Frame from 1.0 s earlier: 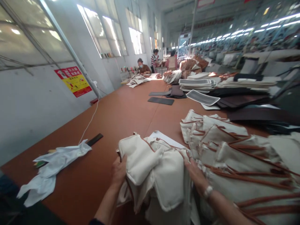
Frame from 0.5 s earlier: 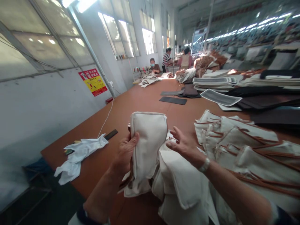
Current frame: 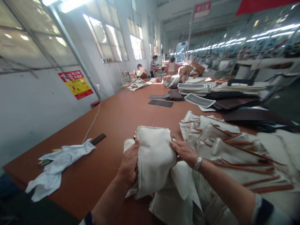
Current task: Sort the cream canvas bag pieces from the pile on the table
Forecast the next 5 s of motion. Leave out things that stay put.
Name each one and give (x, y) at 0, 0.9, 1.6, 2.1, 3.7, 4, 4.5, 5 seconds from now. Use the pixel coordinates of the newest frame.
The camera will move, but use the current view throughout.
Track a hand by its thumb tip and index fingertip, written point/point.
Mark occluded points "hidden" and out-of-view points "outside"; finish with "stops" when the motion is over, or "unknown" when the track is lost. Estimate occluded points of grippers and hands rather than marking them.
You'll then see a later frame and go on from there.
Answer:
cream canvas bag piece with brown trim: (154, 159) hidden outside outside stops
cream canvas bag piece with brown trim: (181, 178) (181, 178) (181, 178) (181, 178) hidden (209, 124) outside outside
cream canvas bag piece with brown trim: hidden hidden (136, 158) (136, 158) (131, 161) (147, 166) outside hidden
cream canvas bag piece with brown trim: hidden hidden (171, 194) (171, 194) (171, 194) (171, 194) (171, 194) (174, 186)

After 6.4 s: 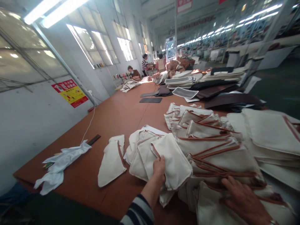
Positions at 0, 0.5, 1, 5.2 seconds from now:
cream canvas bag piece with brown trim: (172, 161) (148, 161) (108, 174) hidden
left hand: (166, 155)/(166, 157) (142, 152)/(140, 154) (132, 154)/(130, 157) (172, 216)/(176, 202)
right hand: (228, 196)/(222, 182) (230, 196)/(221, 182) (231, 196)/(222, 182) (236, 194)/(235, 182)

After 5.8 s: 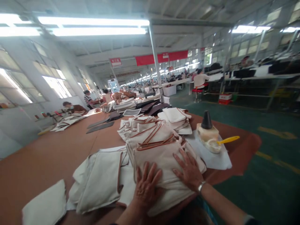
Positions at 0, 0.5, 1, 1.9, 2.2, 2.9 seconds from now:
cream canvas bag piece with brown trim: (101, 181) (101, 181) (101, 181) (100, 178) (98, 181) (86, 193)
left hand: (161, 184)/(162, 170) (160, 186)/(158, 169) (145, 184)/(148, 172) (101, 170)/(97, 172) unknown
right hand: (175, 166)/(175, 153) (175, 165)/(174, 153) (175, 166)/(176, 153) (174, 165)/(176, 153) (175, 164)/(176, 153) (162, 185)/(166, 156)

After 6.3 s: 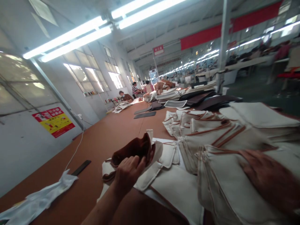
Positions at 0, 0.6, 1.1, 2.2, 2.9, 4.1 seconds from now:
cream canvas bag piece with brown trim: (137, 156) (204, 182) (238, 190) (243, 216) (243, 216) hidden
cream canvas bag piece with brown trim: (148, 177) (148, 177) (148, 177) (164, 152) (191, 192) (232, 174)
right hand: (244, 165)/(239, 153) outside (239, 156)/(236, 146) (235, 156)/(231, 151) (246, 203)/(248, 129) (230, 151)/(225, 147)

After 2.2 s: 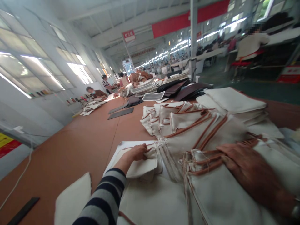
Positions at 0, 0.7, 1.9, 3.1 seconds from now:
cream canvas bag piece with brown trim: (141, 165) hidden (227, 191) (228, 182)
cream canvas bag piece with brown trim: hidden hidden (148, 160) (160, 201)

